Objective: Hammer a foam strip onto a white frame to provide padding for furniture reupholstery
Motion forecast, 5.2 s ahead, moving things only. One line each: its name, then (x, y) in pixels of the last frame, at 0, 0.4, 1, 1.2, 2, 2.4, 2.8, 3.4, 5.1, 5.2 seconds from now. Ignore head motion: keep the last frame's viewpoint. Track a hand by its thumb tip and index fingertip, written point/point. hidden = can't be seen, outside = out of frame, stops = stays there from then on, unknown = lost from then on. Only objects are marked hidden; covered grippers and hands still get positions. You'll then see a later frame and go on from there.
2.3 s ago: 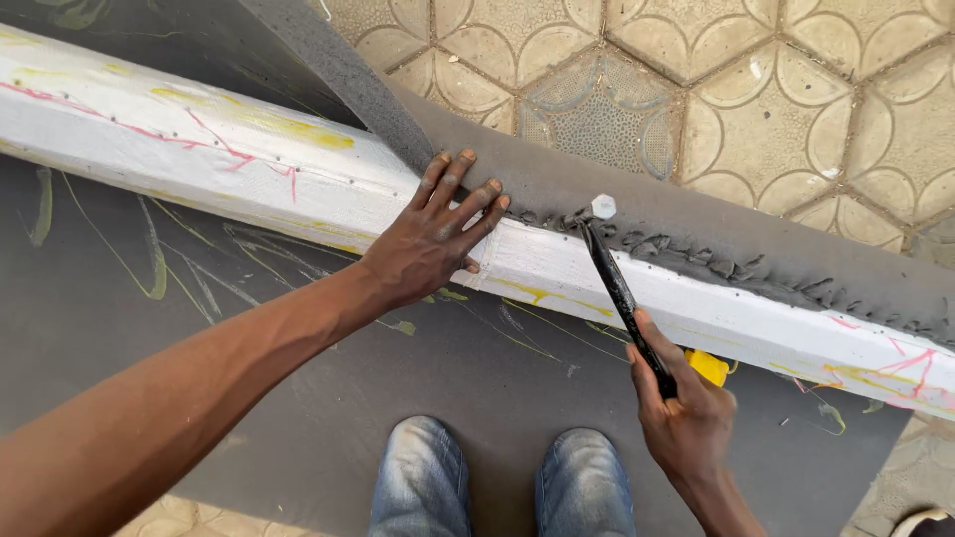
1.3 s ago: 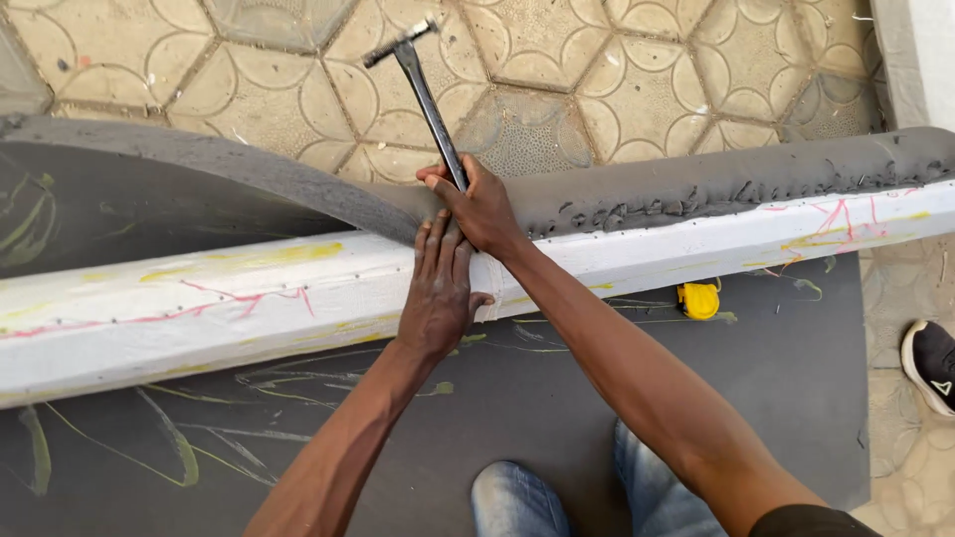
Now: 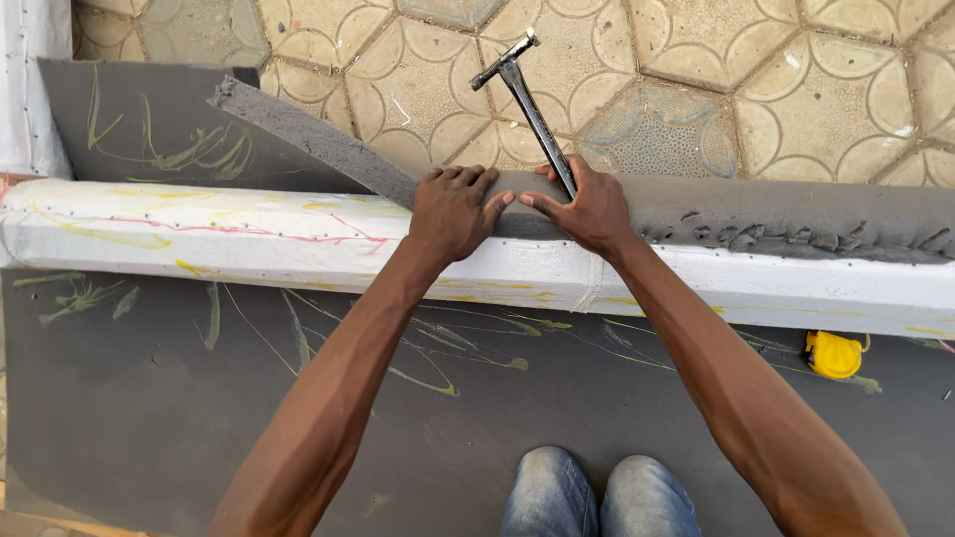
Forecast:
black metal hammer with bolt head: (536, 122) (529, 135) (532, 133) (534, 132) (529, 138) (544, 136) (568, 159) (576, 153) (681, 347) (602, 276)
long gray foam strip: (642, 209) (626, 213) (630, 213) (631, 208) (639, 197) (632, 211) (628, 214) (629, 211) (612, 212) (608, 211)
left hand: (512, 194)/(497, 173) (510, 201)/(494, 176) (526, 267)/(522, 182) (524, 266)/(522, 185) (528, 257)/(524, 182) (525, 257)/(532, 185) (525, 253)/(531, 194) (531, 218)/(529, 218) (521, 250)/(528, 231) (520, 249)/(525, 233)
right hand: (525, 193)/(555, 181) (523, 203)/(551, 185) (522, 202)/(552, 182) (523, 202)/(550, 178) (530, 225)/(553, 184) (519, 235)/(553, 192) (541, 236)/(572, 231) (547, 224)/(573, 229) (719, 429)/(708, 407) (631, 342)/(634, 291)

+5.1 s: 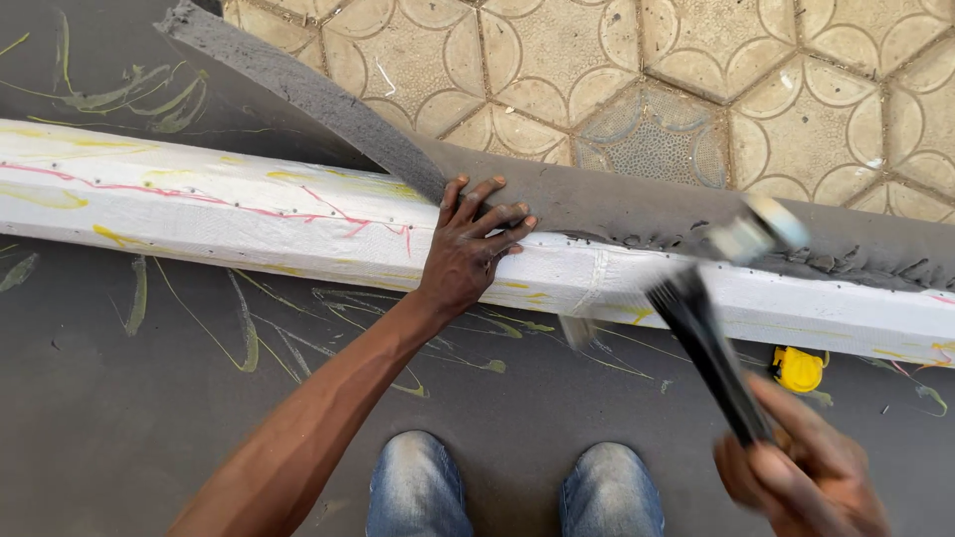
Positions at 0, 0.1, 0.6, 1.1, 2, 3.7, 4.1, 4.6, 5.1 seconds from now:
black metal hammer with bolt head: (719, 365) (630, 279) (606, 274) (645, 282) hidden (745, 351) (694, 294) (663, 300) hidden
left hand: (526, 242)/(538, 221) (525, 242)/(534, 224) (521, 235)/(533, 227) (524, 239)/(533, 228) (522, 234)/(525, 218) (515, 233)/(572, 216) (505, 237)/(566, 222) stops
right hand: (766, 460)/(748, 433) (659, 355)/(668, 299) (635, 334)/(637, 285) (664, 351)/(685, 317) unknown

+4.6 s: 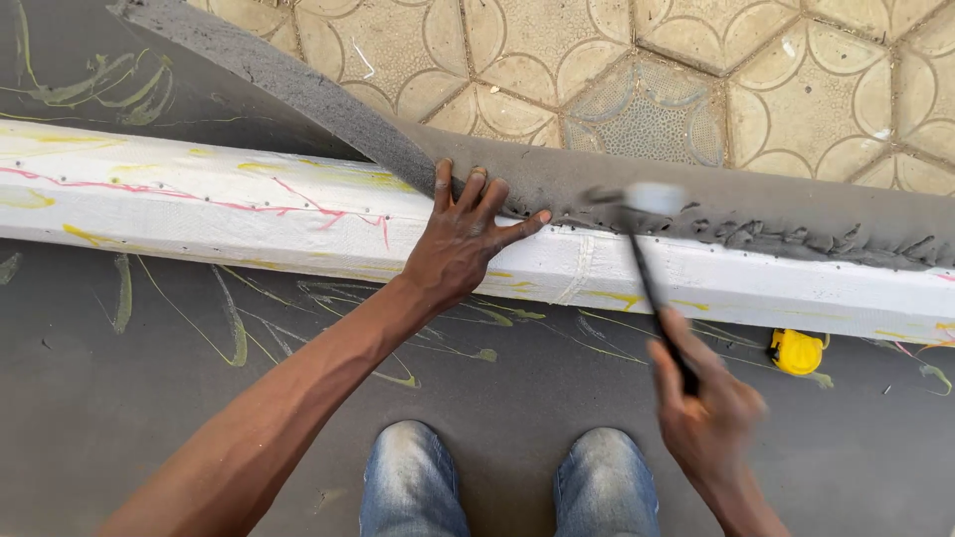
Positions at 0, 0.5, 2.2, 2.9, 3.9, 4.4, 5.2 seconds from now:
black metal hammer with bolt head: (652, 291) hidden (692, 304) (743, 305) (493, 63) (469, 87) (447, 93)
long gray foam strip: (619, 191) (616, 193) (628, 192) (621, 191) (614, 191) (604, 198) (588, 203)
left hand: (486, 228)/(549, 211) (485, 225)/(547, 211) (487, 223)/(532, 214) (486, 221)/(528, 211) (512, 232)/(493, 199) (452, 93)/(419, 90) (441, 205)/(437, 142)

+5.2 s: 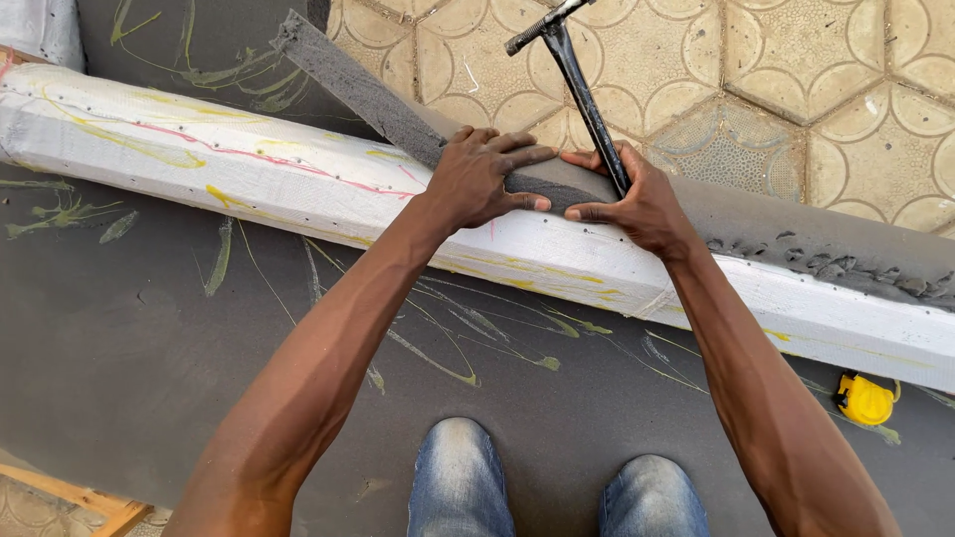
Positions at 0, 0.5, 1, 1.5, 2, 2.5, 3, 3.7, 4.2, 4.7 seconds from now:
black metal hammer with bolt head: (588, 107) (580, 121) (591, 124) (569, 164) (562, 179) (640, 177) outside (653, 248) (634, 254) (669, 262)
long gray foam strip: (701, 218) (705, 232) (713, 229) (713, 221) (711, 209) (722, 217) (710, 206) (697, 210) (711, 204) (709, 210)
left hand: (553, 208)/(553, 153) (550, 197)/(550, 163) (545, 206)/(568, 175) (555, 229)/(565, 201) (539, 278)/(566, 207) (539, 271)/(565, 207) (537, 271)/(564, 201) (536, 276)/(556, 212) stops
right hand: (559, 213)/(587, 170) (562, 227)/(589, 181) (572, 219)/(603, 190) (577, 220)/(598, 222) (578, 219)/(593, 224) (662, 259)/(654, 261) outside/(936, 414) (692, 313)/(697, 274) (661, 326)/(666, 285) unknown

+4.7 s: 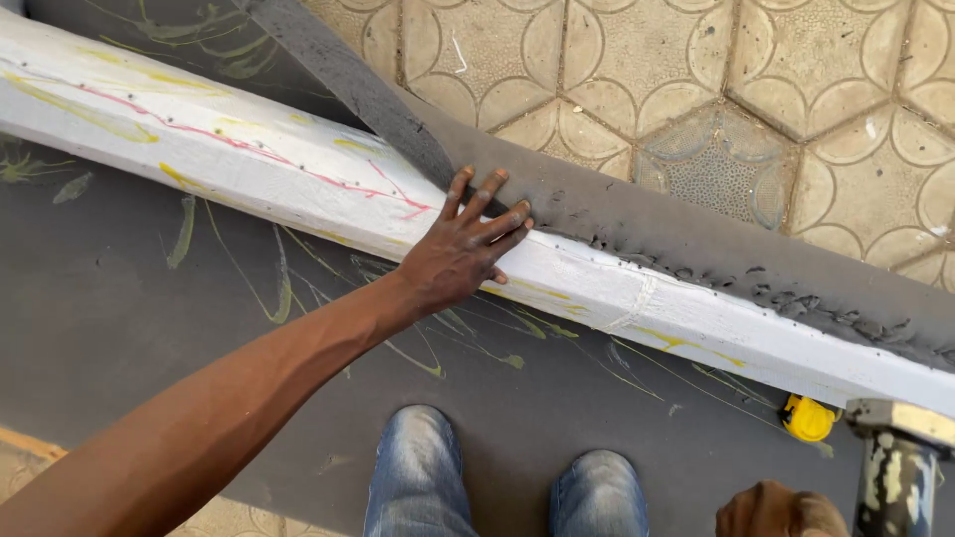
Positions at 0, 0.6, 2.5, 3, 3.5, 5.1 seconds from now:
black metal hammer with bolt head: (633, 295) (678, 317) (739, 332) (624, 304) hidden (727, 394)
left hand: (502, 283)/(529, 222) (502, 286)/(568, 232) (501, 282)/(539, 216) (501, 281)/(539, 214) (499, 283)/(530, 204) (512, 277)/(509, 204)

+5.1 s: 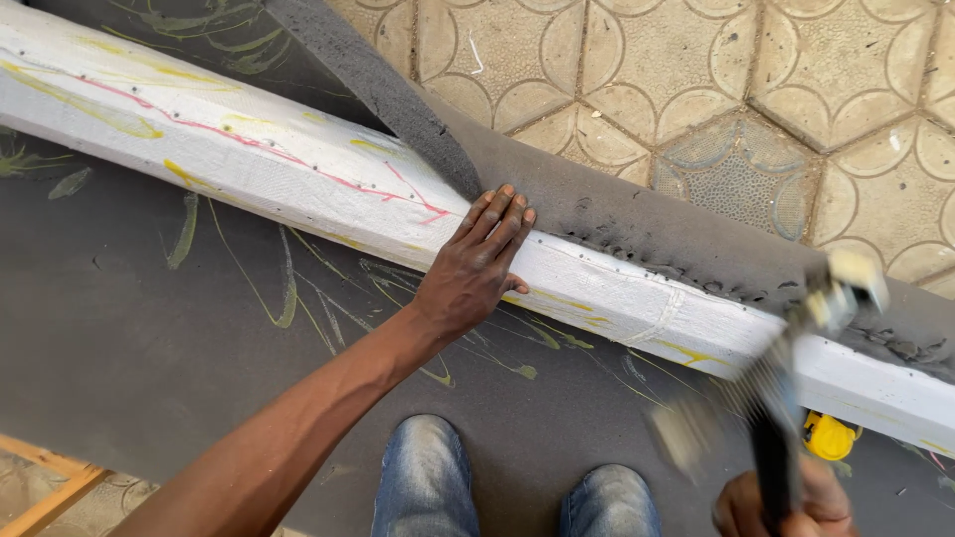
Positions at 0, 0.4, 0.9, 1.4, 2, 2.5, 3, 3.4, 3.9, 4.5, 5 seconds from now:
black metal hammer with bolt head: (776, 425) (654, 305) (633, 299) (917, 477) (618, 305) (627, 309) (753, 401) (631, 297) (585, 293) (492, 58) (480, 76)
long gray foam strip: (712, 254) (698, 253) (702, 259) (705, 256) (708, 263) (699, 257) (705, 258) (696, 256) (696, 259) (696, 254) (696, 271)
left hand: (534, 290)/(535, 214) (532, 287)/(530, 218) (535, 285)/(530, 217) (534, 289)/(527, 219) (533, 287)/(529, 220) (532, 277)/(529, 218) (534, 287)/(524, 221) (534, 286)/(514, 242) (533, 285)/(512, 239) (533, 294)/(507, 243) (478, 163)/(456, 154)
right hand: (751, 487)/(767, 410) (673, 373)/(689, 352) (650, 370)/(669, 348) (774, 502)/(751, 440) (644, 368)/(656, 343) (654, 376)/(673, 346) (718, 454)/(747, 393) (639, 364)/(658, 343) (625, 361)/(643, 339) (490, 122)/(509, 118) (480, 125)/(510, 128)

